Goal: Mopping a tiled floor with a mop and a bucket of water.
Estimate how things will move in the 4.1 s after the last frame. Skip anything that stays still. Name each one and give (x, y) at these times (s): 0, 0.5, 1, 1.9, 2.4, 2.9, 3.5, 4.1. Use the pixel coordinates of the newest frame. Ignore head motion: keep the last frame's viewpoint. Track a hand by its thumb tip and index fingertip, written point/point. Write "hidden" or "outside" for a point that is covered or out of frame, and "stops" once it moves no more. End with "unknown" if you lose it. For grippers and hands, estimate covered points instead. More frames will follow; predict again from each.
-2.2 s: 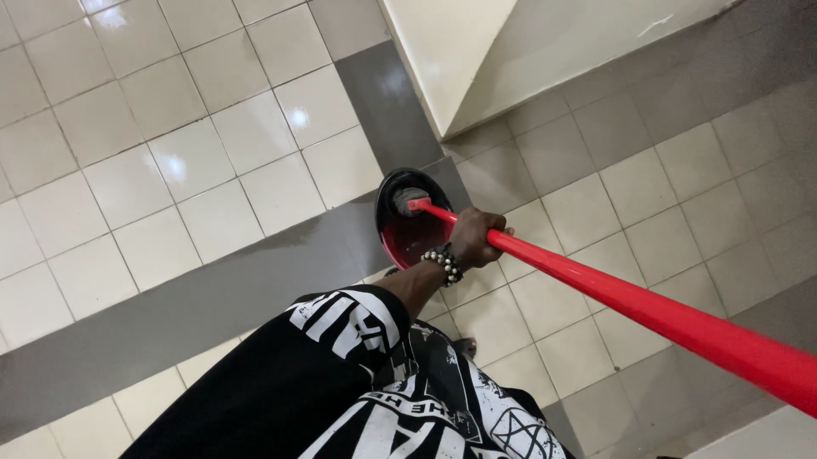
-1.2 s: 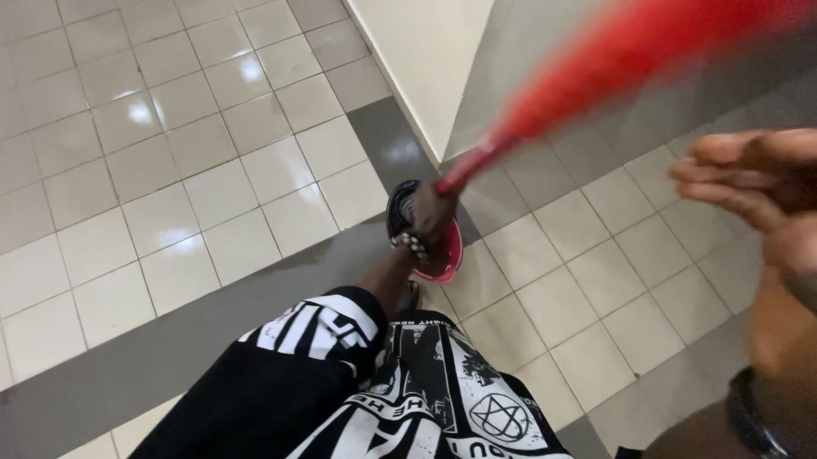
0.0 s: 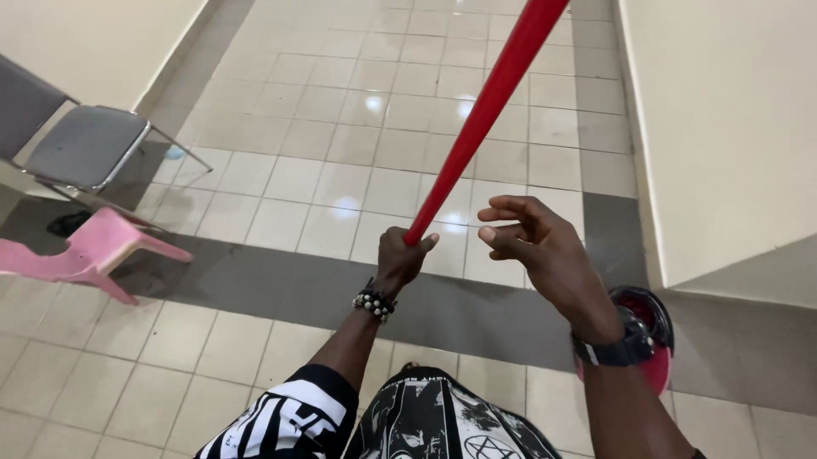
red-handled mop with grey head: (431, 208) (124, 155) (157, 128) (158, 42) outside outside outside outside
left hand: (437, 235)/(410, 257) (146, 129)/(167, 163) (69, 62)/(97, 87) outside/(117, 10) outside outside outside outside
right hand: (491, 232)/(491, 212) (326, 222)/(332, 226) (223, 167)/(230, 141) (219, 76)/(235, 80) outside/(217, 1) outside outside outside

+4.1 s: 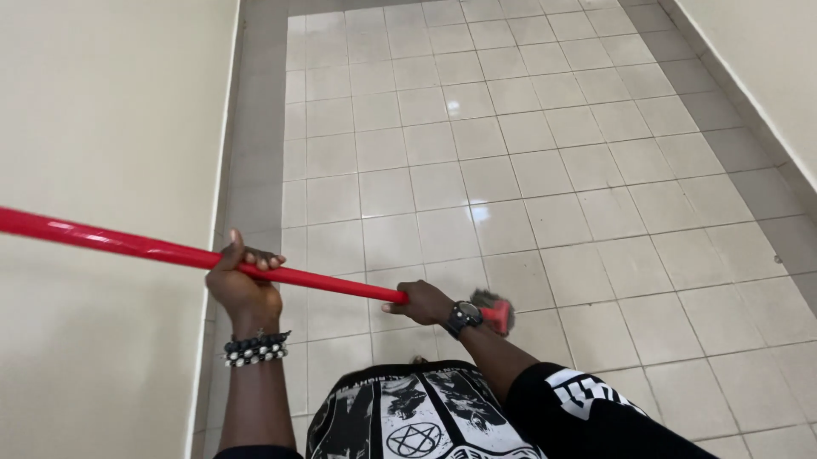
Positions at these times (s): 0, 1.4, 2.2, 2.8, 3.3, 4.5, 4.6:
red-handled mop with grey head: (306, 280) outside outside outside outside outside outside
left hand: (229, 233)/(248, 258) outside outside outside outside outside outside
right hand: (383, 311)/(403, 308) (381, 56)/(394, 63) (381, 1)/(387, 5) outside outside outside outside

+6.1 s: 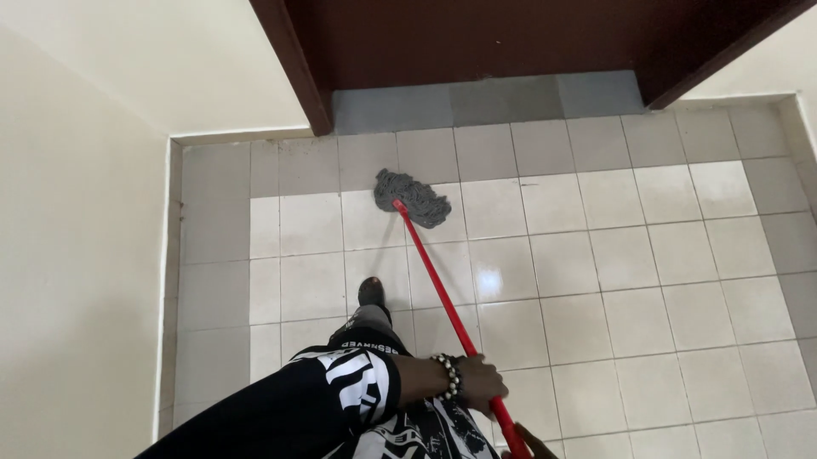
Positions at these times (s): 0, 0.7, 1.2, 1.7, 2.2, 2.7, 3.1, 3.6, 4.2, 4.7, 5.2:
red-handled mop with grey head: (451, 311) (362, 152) (362, 155) (356, 164) (384, 263) (424, 351) (372, 321) (256, 282) (158, 239) (174, 223) (152, 247)
left hand: (492, 425)/(487, 405) (389, 215)/(390, 203) (400, 214)/(399, 203) (387, 228)/(394, 211) (415, 342)/(420, 319) (459, 422)/(462, 400) (410, 384)/(403, 369) (307, 325)/(306, 320) (224, 276)/(218, 251) (254, 250)/(261, 235) (238, 259)/(230, 267)
right hand: (506, 446)/(516, 423) (386, 236)/(387, 212) (404, 233)/(400, 207) (394, 242)/(385, 217) (433, 383)/(423, 342) outside/(504, 458) (424, 453)/(439, 421) (287, 391)/(304, 357) (206, 300)/(210, 282) (208, 286)/(219, 257) (192, 306)/(192, 280)

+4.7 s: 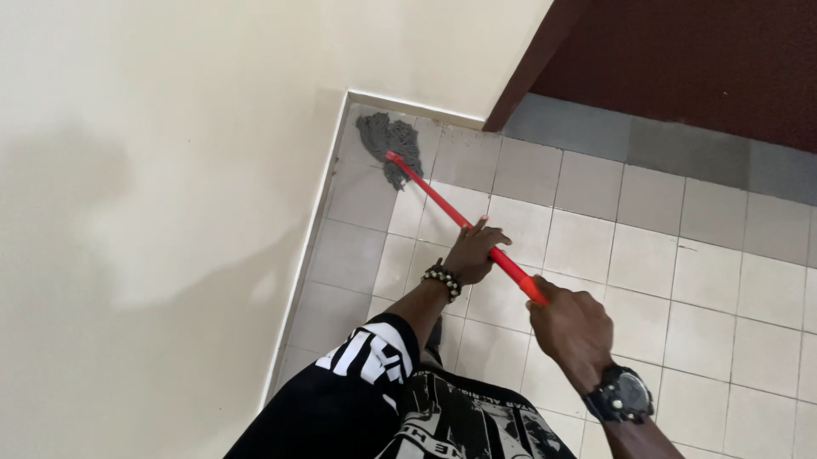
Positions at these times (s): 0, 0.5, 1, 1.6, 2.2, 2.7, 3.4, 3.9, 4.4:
red-handled mop with grey head: (451, 212) (436, 233) (389, 325) (414, 391) (550, 401) outside (550, 417) (410, 395) outside
left hand: (495, 256)/(507, 243) (486, 262)/(470, 265) (439, 333)/(424, 337) (439, 370)/(430, 373) (556, 398)/(548, 399) outside outside/(560, 451) (455, 403)/(443, 401) (420, 436)/(416, 419)
right hand: (532, 306)/(537, 276) (534, 327)/(515, 294) (492, 422)/(483, 407) outside outside outside outside outside outside

